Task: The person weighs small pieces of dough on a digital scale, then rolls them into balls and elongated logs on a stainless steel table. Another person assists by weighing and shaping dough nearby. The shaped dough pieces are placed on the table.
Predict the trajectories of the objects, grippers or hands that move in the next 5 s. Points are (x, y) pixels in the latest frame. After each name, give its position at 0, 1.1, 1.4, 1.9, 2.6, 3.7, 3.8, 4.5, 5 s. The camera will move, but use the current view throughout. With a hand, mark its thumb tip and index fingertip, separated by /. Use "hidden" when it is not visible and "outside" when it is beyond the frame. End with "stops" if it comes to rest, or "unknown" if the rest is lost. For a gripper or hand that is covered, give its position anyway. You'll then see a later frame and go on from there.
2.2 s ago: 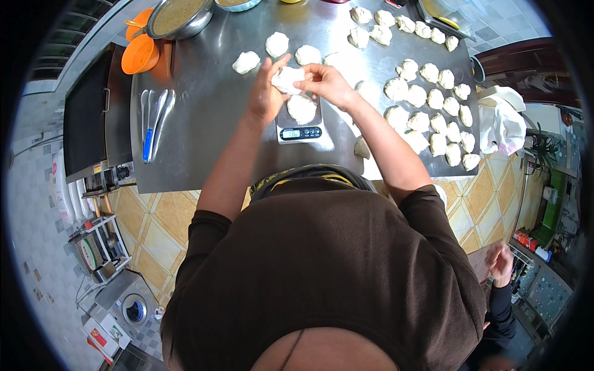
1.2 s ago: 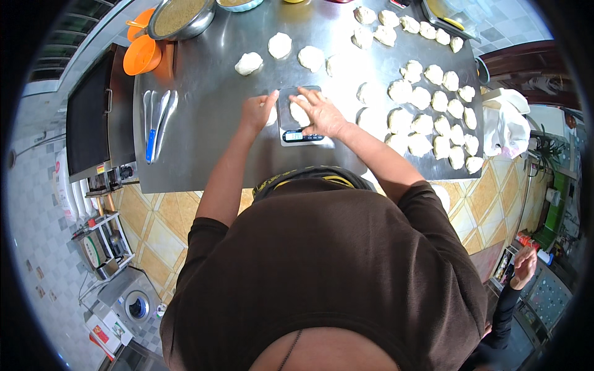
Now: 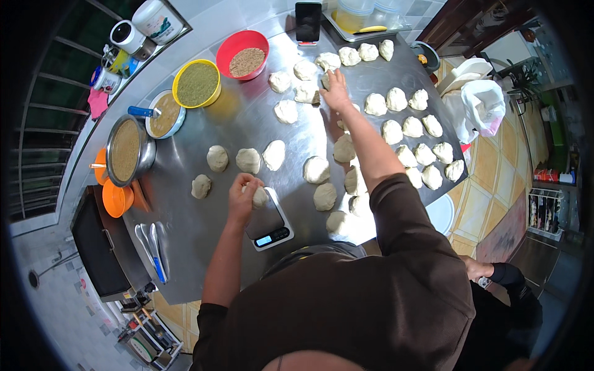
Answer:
digital kitchen scale: (268, 221) (265, 220) (268, 223) (286, 230) stops
white dough piece: (200, 186) (200, 186) (200, 186) (200, 186) (206, 181) (216, 189) stops
small dough lump: (337, 223) (314, 221) (332, 236) (322, 230) (261, 194) hidden hidden hidden hidden
left hand: (256, 183)/(256, 180) (250, 219)/(237, 194) (262, 226)/(257, 191) (260, 224)/(247, 197) (212, 187)/(207, 172) (193, 241)/(184, 231) (180, 243)/(170, 233) (189, 245)/(176, 233) (201, 226)/(207, 223)
right hand: (316, 91)/(327, 72) (304, 218)/(313, 215) (319, 233)/(333, 227) (327, 233)/(331, 225) (261, 196)/(258, 185) (237, 219)/(229, 202) (240, 228)/(234, 212) (215, 246)/(216, 235) (194, 242)/(196, 243)

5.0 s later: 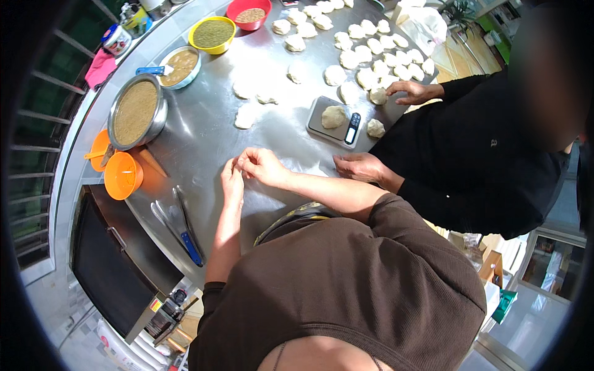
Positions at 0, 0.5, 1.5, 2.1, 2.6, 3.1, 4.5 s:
white dough piece: (267, 94) (267, 94) (267, 94) (267, 94) (267, 94) (266, 95) (274, 117)
white dough piece: (297, 72) (297, 72) (289, 88) (265, 157) (259, 151) (233, 154) (232, 146)
left hand: (237, 159)/(242, 157) (236, 167)/(223, 153) (245, 157)/(240, 150) (255, 143)/(270, 145) (250, 141)/(257, 140) (240, 155)/(235, 152) (225, 147)/(211, 139)
right hand: (241, 163)/(241, 167) (263, 150)/(260, 149) (279, 97)/(279, 89) (276, 152)/(276, 129) (261, 132)/(256, 120) (265, 102)/(271, 93) (336, 21)/(342, 15)

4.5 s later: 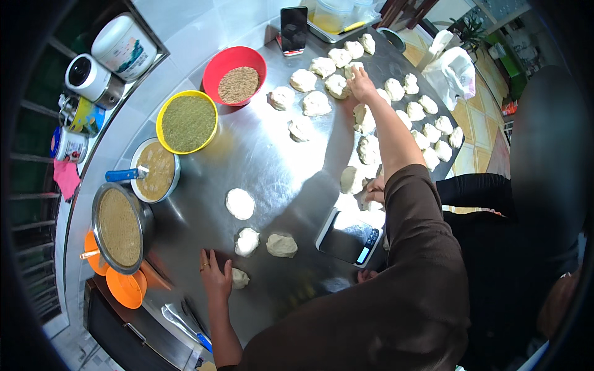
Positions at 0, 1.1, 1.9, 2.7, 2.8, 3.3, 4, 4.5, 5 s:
white dough piece: (247, 242) (247, 242) (247, 242) (252, 256) (243, 260) (322, 188) hidden hidden hidden
white dough piece: (240, 203) (240, 203) (247, 208) (251, 235) (244, 240) (319, 162) hidden hidden hidden
white dough piece: (281, 245) (281, 245) (281, 245) (273, 244) (271, 243) (350, 137) hidden hidden hidden
white dough piece: (239, 277) (239, 277) (239, 277) (239, 277) (239, 277) (239, 277) (239, 277) (237, 258) (301, 126)
left hand: (227, 263)/(210, 252) (241, 270)/(252, 256) (261, 300)/(261, 279) (248, 251)/(244, 225) (240, 253)/(236, 227) (320, 177)/(320, 153) (252, 264)/(226, 245) (251, 247)/(242, 239) (308, 129)/(291, 108)
right hand: (345, 76)/(353, 64) (266, 289)/(248, 272) (249, 227)/(244, 209) (281, 259)/(265, 237) (278, 253)/(265, 240) (343, 135)/(347, 111) (315, 141)/(311, 114) (287, 210)/(278, 196) (310, 95)/(309, 90)

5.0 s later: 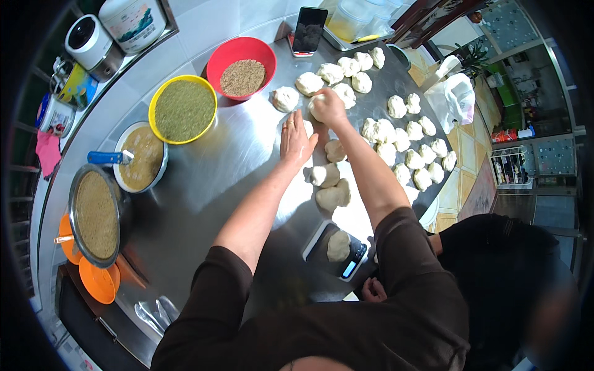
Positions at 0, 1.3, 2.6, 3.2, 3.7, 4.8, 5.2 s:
white dough piece: hidden (240, 291) (285, 298) (285, 298) (285, 298) (285, 298) (301, 299)
white dough piece: hidden (262, 308) (262, 308) (262, 308) (262, 308) (262, 308) (282, 294)
white dough piece: hidden (198, 297) hidden (221, 334) stops
white dough piece: hidden hidden (318, 82) (233, 225) (178, 250) stops
white dough piece: hidden hidden (359, 56) (358, 59) (370, 65) (279, 253) (268, 247)
white dough piece: hidden hidden (378, 52) (378, 52) (376, 51) (262, 246) (238, 248)
white dough piece: hidden hidden (325, 74) (325, 74) (325, 74) (217, 270) (225, 281)
left hand: (310, 134)/(296, 110) (224, 320)/(203, 301) (273, 132)/(274, 123) (232, 223)/(227, 202) (251, 210)/(251, 193) (249, 276)/(238, 255) (277, 293)/(270, 284)
right hand: (317, 100)/(317, 94) (255, 295)/(245, 291) (317, 108)/(314, 81) (353, 65)/(353, 51) (365, 64)/(367, 60) (277, 249)/(263, 229) (305, 306)/(299, 292)

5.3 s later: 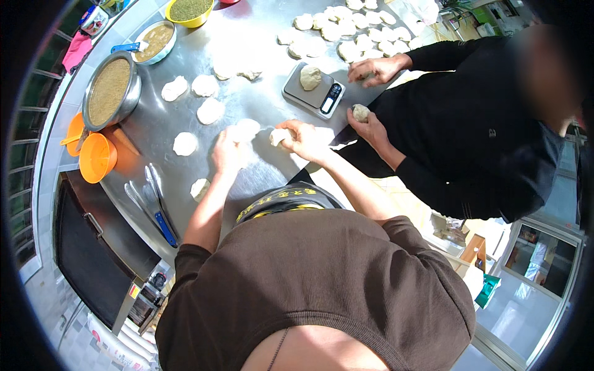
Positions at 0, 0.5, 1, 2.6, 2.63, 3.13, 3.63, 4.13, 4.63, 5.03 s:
white dough piece: (280, 137) (265, 153) (268, 165) (262, 136) (262, 142) (256, 145) (260, 136) (261, 132) (258, 131) (257, 122)
white dough piece: (245, 131) (221, 135) (221, 135) (184, 123) (172, 126) (163, 135) stops
left hand: (248, 139)/(238, 130) (249, 157)/(242, 138) (269, 165)/(256, 151) (186, 132)/(189, 123) (171, 133)/(172, 124) (276, 141)/(273, 122) (258, 125)/(250, 108) (257, 134)/(249, 117) (257, 132)/(250, 113) (257, 117)/(247, 97)
right hand: (285, 142)/(279, 130) (276, 133)/(275, 127) (253, 141)/(255, 135) (255, 126)/(256, 109) (254, 138)/(256, 117) (253, 147)/(257, 124) (265, 137)/(264, 120) (266, 137)/(262, 119) (265, 132)/(264, 114) (258, 116)/(261, 98)

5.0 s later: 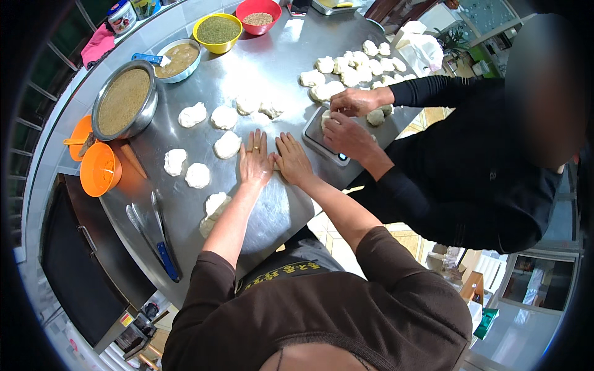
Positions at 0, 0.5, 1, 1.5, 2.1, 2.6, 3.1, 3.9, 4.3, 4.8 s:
white dough piece: (275, 164) (275, 157) (276, 187) (272, 170) (271, 144) (259, 56) stops
white dough piece: (272, 108) (272, 108) (272, 108) (272, 108) (272, 108) (272, 108) (264, 155) (276, 198) (277, 187) (273, 177)
left hand: (273, 158)/(265, 137) (273, 147)/(267, 130) (269, 198)/(271, 182) (277, 170)/(270, 151) (260, 161)/(268, 145) (255, 67)/(256, 53) (263, 165)/(258, 142) (278, 198)/(261, 182) (271, 191)/(263, 186) (267, 185)/(260, 175)
right hand: (275, 158)/(279, 140) (274, 148)/(272, 132) (288, 197)/(280, 179) (277, 173)/(277, 155) (286, 145)/(280, 140) (270, 51)/(266, 47) (277, 161)/(267, 151) (274, 181)/(275, 180) (272, 155)/(272, 155) (260, 149)/(262, 149)

